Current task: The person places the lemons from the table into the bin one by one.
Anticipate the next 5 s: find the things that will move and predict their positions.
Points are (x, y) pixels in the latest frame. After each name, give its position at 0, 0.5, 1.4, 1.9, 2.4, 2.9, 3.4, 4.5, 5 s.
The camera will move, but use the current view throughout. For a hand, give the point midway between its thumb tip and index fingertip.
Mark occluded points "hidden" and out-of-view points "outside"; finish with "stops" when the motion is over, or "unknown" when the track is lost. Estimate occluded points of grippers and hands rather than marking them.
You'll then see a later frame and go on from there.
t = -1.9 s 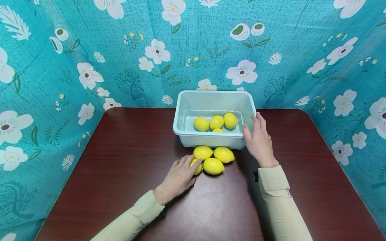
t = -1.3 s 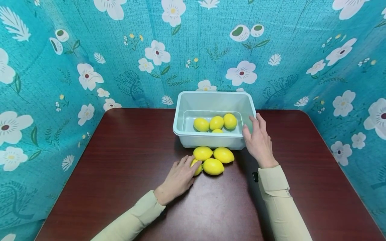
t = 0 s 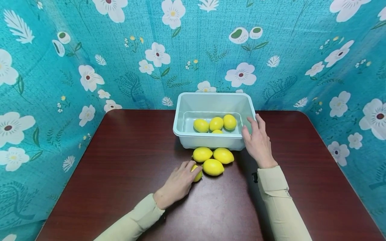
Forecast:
yellow lemon: (195, 173) (195, 173) (195, 174) (195, 170) (194, 163) (193, 158) (191, 150) (191, 133) (190, 127)
left hand: (199, 173) (200, 173) (199, 175) (199, 171) (198, 164) (199, 159) (198, 151) (196, 133) (196, 129)

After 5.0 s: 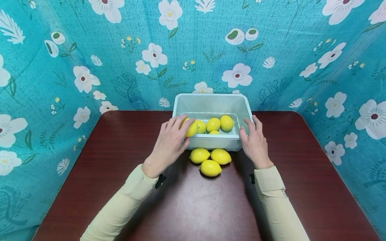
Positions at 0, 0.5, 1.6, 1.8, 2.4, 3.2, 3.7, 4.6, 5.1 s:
left hand: (194, 129) (195, 126) (193, 125) (193, 125) (192, 124) (193, 129) (205, 139) (219, 163) (217, 166)

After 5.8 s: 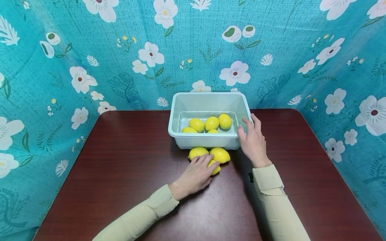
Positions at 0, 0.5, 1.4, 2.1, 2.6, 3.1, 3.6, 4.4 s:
yellow lemon: (210, 167) (210, 167) (211, 172) (211, 171) (211, 172) (211, 175) stops

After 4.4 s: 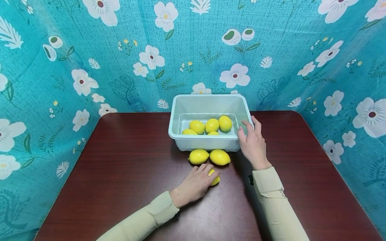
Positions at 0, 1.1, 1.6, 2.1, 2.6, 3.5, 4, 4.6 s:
yellow lemon: (210, 177) (210, 172) (209, 168) (209, 164) (209, 155) (206, 137) (202, 128) (205, 122)
left hand: (217, 179) (216, 172) (215, 169) (215, 165) (215, 157) (211, 137) (208, 125) (212, 123)

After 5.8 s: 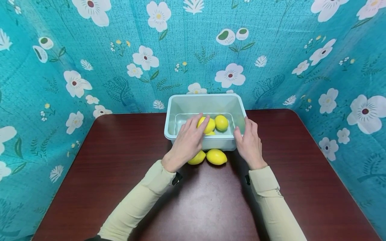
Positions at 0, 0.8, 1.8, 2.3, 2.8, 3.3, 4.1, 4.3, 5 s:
yellow lemon: (204, 125) hidden hidden (197, 138) stops
yellow lemon: (217, 157) (217, 157) (217, 157) (217, 157) (214, 162) (214, 162) (216, 164) (215, 166) (215, 173)
left hand: (209, 125) (209, 127) (217, 141) (225, 160) (225, 164) (225, 165) (223, 166) (223, 169) (221, 176)

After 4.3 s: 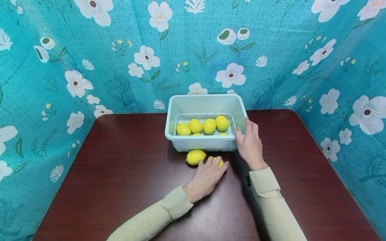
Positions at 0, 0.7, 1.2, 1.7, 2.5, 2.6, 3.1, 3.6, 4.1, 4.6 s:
yellow lemon: (216, 164) (216, 171) (215, 171) (215, 170) (216, 171) (216, 171) (216, 171) (218, 172) (217, 170) (217, 167)

